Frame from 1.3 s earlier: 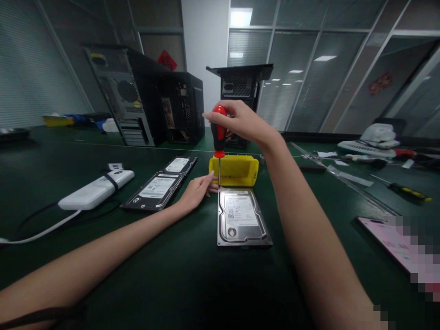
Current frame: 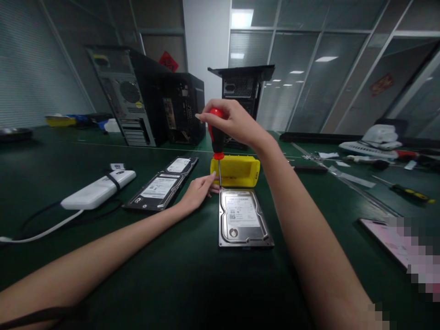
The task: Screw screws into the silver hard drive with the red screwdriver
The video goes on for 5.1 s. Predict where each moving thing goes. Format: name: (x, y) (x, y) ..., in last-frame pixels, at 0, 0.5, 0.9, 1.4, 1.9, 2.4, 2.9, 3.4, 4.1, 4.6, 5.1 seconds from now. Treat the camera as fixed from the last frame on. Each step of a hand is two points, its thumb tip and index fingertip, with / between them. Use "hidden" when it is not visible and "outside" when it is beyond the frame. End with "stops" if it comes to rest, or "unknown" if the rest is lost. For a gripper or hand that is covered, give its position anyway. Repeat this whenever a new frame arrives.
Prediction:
right hand: (183, 119)/(188, 126) (193, 110)/(193, 126) (188, 117)/(198, 127) (186, 117)/(188, 122) (192, 112)/(192, 127) (198, 105)/(197, 126) (190, 108)/(196, 127) (186, 115)/(194, 127) (185, 113)/(193, 123) (195, 104)/(197, 126) (188, 113)/(191, 123)

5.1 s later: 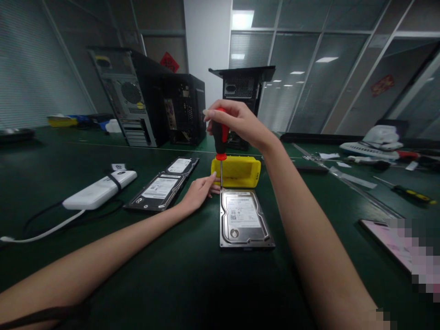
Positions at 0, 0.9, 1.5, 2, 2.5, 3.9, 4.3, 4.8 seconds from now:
right hand: (190, 114)/(193, 124) (200, 106)/(196, 125) (189, 114)/(194, 126) (190, 114)/(192, 123) (194, 113)/(191, 122) (198, 113)/(194, 124) (190, 117)/(196, 127) (193, 112)/(203, 127)

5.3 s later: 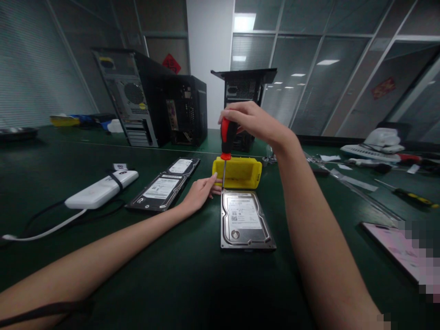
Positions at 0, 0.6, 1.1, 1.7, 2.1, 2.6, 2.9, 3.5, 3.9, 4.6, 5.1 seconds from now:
red and black screwdriver: (226, 147) (224, 147) (226, 146) (225, 146) (223, 146) (222, 146) (222, 146) (220, 146) (217, 147) (220, 145) (223, 146)
right hand: (207, 115)/(208, 130) (195, 118)/(200, 127) (196, 117)/(207, 124) (204, 108)/(200, 126) (193, 111)/(194, 126) (192, 113)/(193, 119) (196, 112)/(199, 126) (187, 114)/(187, 125) (191, 110)/(188, 127) (191, 114)/(189, 121) (191, 118)/(205, 127)

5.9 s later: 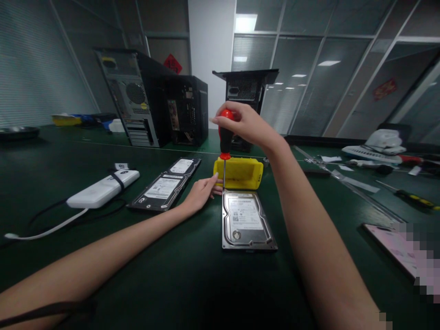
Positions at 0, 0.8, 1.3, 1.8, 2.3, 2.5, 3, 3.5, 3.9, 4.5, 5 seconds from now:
red and black screwdriver: (225, 147) (225, 147) (223, 148) (222, 147) (226, 147) (225, 146) (228, 148) (228, 147) (226, 146) (223, 148) (242, 149)
right hand: (196, 122)/(201, 125) (203, 112)/(203, 128) (192, 118)/(201, 128) (194, 108)/(204, 127) (199, 114)/(203, 128) (197, 116)/(202, 128) (197, 118)/(208, 128) (194, 115)/(199, 129) (204, 115)/(199, 126) (193, 130)/(195, 128) (221, 135)/(223, 132)

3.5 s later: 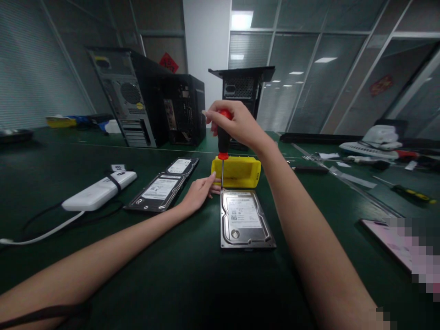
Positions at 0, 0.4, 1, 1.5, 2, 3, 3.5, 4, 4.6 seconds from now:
red and black screwdriver: (223, 146) (222, 145) (219, 147) (238, 147) (248, 146) (232, 151) (240, 139) stops
left hand: (202, 176)/(208, 185) (201, 175)/(208, 185) (202, 176)/(209, 186) (198, 174)/(206, 182) (200, 183)/(208, 181) (202, 187)/(207, 183) (208, 189)/(205, 187) stops
right hand: (188, 114)/(194, 128) (199, 114)/(194, 125) (188, 130)/(190, 127) (217, 134)/(219, 131) (229, 144)/(226, 140) (216, 150)/(210, 146) (224, 123)/(218, 122) stops

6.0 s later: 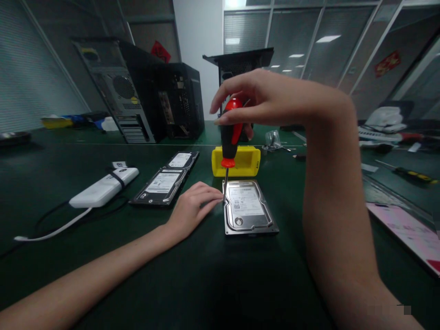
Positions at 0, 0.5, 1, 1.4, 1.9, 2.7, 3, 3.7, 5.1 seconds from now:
red and black screwdriver: (230, 149) (228, 129) (227, 134) (226, 135) (225, 137) (228, 136) (228, 136) (226, 136) (222, 138)
small dark screw: (225, 202) (210, 183) (213, 189) (213, 190) (214, 191) (216, 191) (215, 189) stops
left hand: (204, 203)/(210, 201) (200, 193)/(206, 195) (201, 195)/(200, 195) (202, 197)/(200, 195) (203, 197)/(200, 195) (205, 197)/(203, 196) stops
right hand: (205, 125)/(196, 118) (216, 100)/(208, 97) (213, 105)/(203, 101) (211, 106)/(202, 103) (206, 111)/(198, 107) (210, 108)/(203, 105) (211, 107)/(203, 105) (210, 108)/(202, 107) (203, 110)/(196, 108)

